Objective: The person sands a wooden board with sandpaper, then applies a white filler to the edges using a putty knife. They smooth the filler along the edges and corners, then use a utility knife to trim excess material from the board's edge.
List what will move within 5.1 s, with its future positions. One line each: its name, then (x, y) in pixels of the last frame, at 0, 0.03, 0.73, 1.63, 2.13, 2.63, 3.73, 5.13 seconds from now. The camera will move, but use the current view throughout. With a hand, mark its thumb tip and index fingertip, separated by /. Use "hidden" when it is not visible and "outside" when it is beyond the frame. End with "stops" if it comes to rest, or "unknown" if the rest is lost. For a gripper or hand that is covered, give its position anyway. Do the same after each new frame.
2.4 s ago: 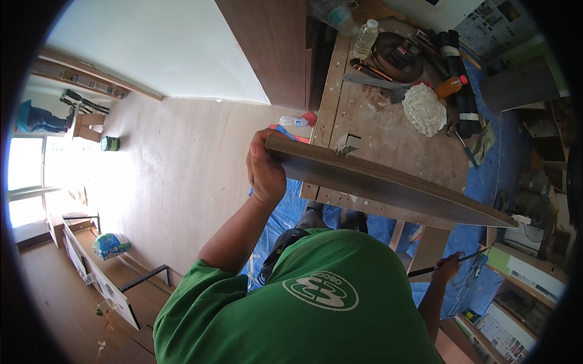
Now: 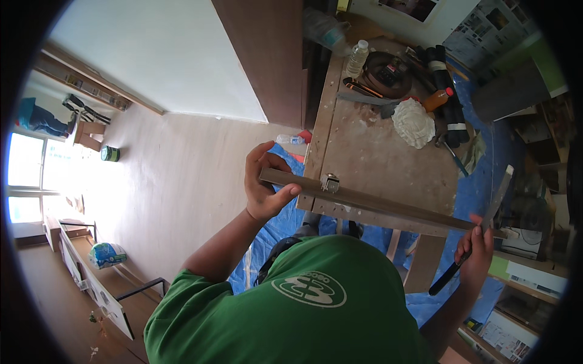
wooden cabinet door panel with hinges: (387, 207) (386, 208) (396, 209) (381, 199) (358, 200) (377, 188) (359, 189) (355, 192)
long metal file with black handle and taped tip: (479, 234) (479, 235) (449, 266) (312, 315) (262, 274) (245, 236) (214, 187) (240, 206)
left hand: (299, 187)/(272, 141) (299, 189)/(273, 142) (299, 178)/(296, 167) (289, 179)/(324, 169) (295, 154)/(324, 173) (310, 182)/(330, 173) (306, 215)/(330, 229) (317, 216)/(332, 239)
right hand: (479, 225)/(471, 217) (478, 227)/(471, 219) (449, 261)/(445, 251) (323, 317)/(328, 304) (268, 270)/(274, 262) (245, 231)/(262, 233) (196, 176)/(221, 197) (223, 193)/(249, 218)

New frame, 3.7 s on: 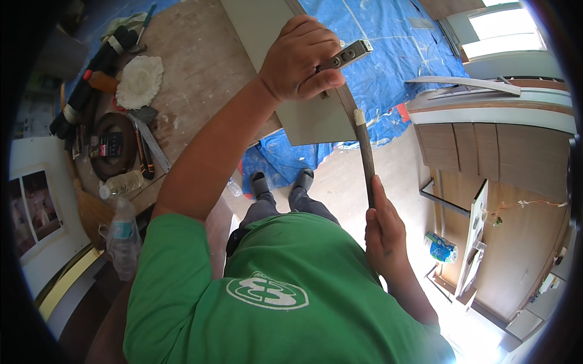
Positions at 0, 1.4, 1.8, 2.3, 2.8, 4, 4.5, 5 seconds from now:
long metal file with black handle and taped tip: (372, 191) (369, 154) (367, 184) (370, 193) (385, 176) (376, 190) (373, 184) (372, 166)
left hand: (348, 82)/(331, 59) (346, 70)/(341, 51) (344, 67)/(344, 47) (347, 68)/(340, 54) (348, 57)/(341, 56) (339, 61)/(340, 53) stops
right hand: (373, 216)/(377, 177) (368, 179)/(376, 137) (367, 209)/(374, 170) (370, 220)/(377, 182) (379, 199)/(389, 160) (376, 215)/(382, 175) (372, 208)/(379, 167) (371, 190)/(376, 149)

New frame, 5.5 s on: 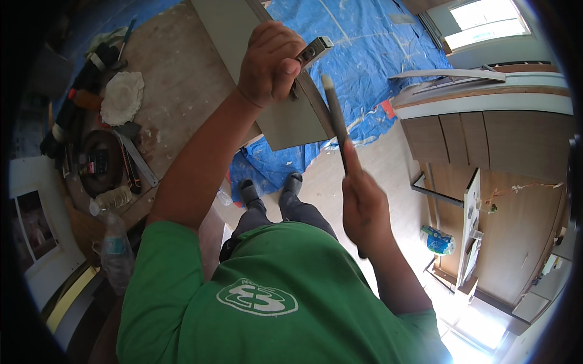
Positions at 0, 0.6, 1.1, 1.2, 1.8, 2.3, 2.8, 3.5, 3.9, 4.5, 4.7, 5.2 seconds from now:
long metal file with black handle and taped tip: (348, 164) (349, 142) (369, 146) (373, 163) (357, 126) (365, 135) (349, 171) (352, 186) (359, 178) (349, 177) (353, 139) (349, 133)
left hand: (299, 60)/(304, 51) (299, 58)/(304, 51) (308, 56)/(308, 51) (310, 57)/(308, 53) (302, 62)/(302, 53) (303, 59)/(303, 53) (299, 62)/(300, 50) (309, 58)/(304, 56) (304, 56)/(304, 55) (310, 57)/(307, 56) (313, 56)/(309, 55) (307, 55)/(304, 55)
right hand: (348, 188)/(349, 144) (351, 166)/(350, 123) (361, 160)/(372, 119) (367, 172)/(382, 139) (330, 119)/(335, 128) (341, 141)/(341, 136) (335, 176)/(335, 151) (351, 206)/(354, 171) (356, 194)/(358, 157) (350, 195)/(354, 159) (349, 157)/(355, 121) (346, 156)/(352, 120)

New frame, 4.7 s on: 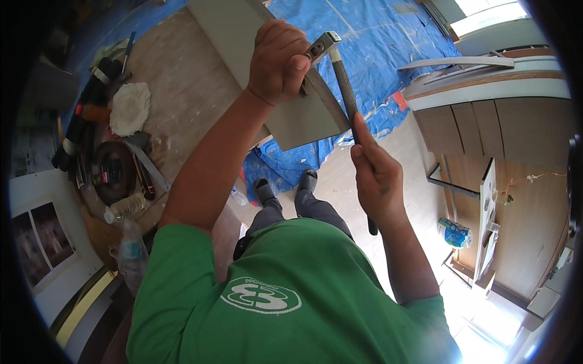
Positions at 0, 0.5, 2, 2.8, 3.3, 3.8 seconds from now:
wooden cabinet door panel with hinges: (252, 56) (253, 54) (265, 50) (265, 42) (262, 43) (259, 44)
long metal file with black handle and taped tip: (358, 136) (354, 131) (338, 141) (343, 175) (351, 168) (348, 161)
right hand: (355, 156)/(359, 118) (353, 154)/(356, 117) (337, 141)/(330, 151) (344, 168)/(340, 185) (353, 161)/(347, 182) (350, 153)/(347, 175)

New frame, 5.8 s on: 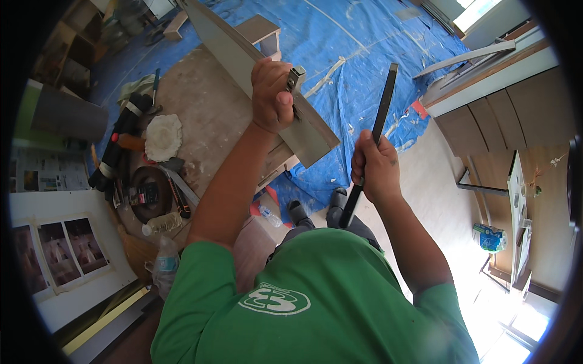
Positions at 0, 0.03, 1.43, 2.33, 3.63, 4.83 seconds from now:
wooden cabinet door panel with hinges: (251, 77) (250, 77) (258, 66) (247, 80) (258, 89) (254, 89)
long metal file with black handle and taped tip: (373, 146) (373, 145) (361, 108) (383, 58) (369, 86) (362, 89)
left hand: (285, 93)/(295, 88) (285, 93)/(295, 87) (318, 125)/(267, 106) (323, 125)/(289, 115) stops
right hand: (358, 132)/(354, 145) (362, 132)/(357, 146) (351, 113)/(350, 112) (386, 64)/(366, 53) (395, 76)/(362, 88) (391, 78)/(352, 99)

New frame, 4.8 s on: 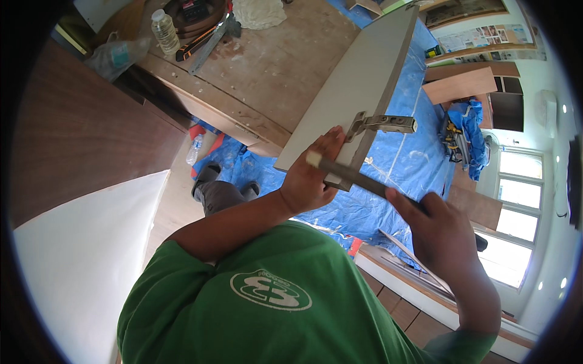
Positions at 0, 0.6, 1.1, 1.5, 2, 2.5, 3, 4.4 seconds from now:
long metal file with black handle and taped tip: (401, 198) (394, 149) (395, 149) (395, 151) (375, 169) (407, 193) (421, 199) (402, 167)
right hand: (418, 220)/(391, 193) (412, 170)/(384, 139) (412, 174)/(388, 143) (410, 176)/(389, 145) (399, 197)/(373, 166) (433, 220)/(402, 190) (450, 228)/(413, 198) (429, 194)/(389, 163)

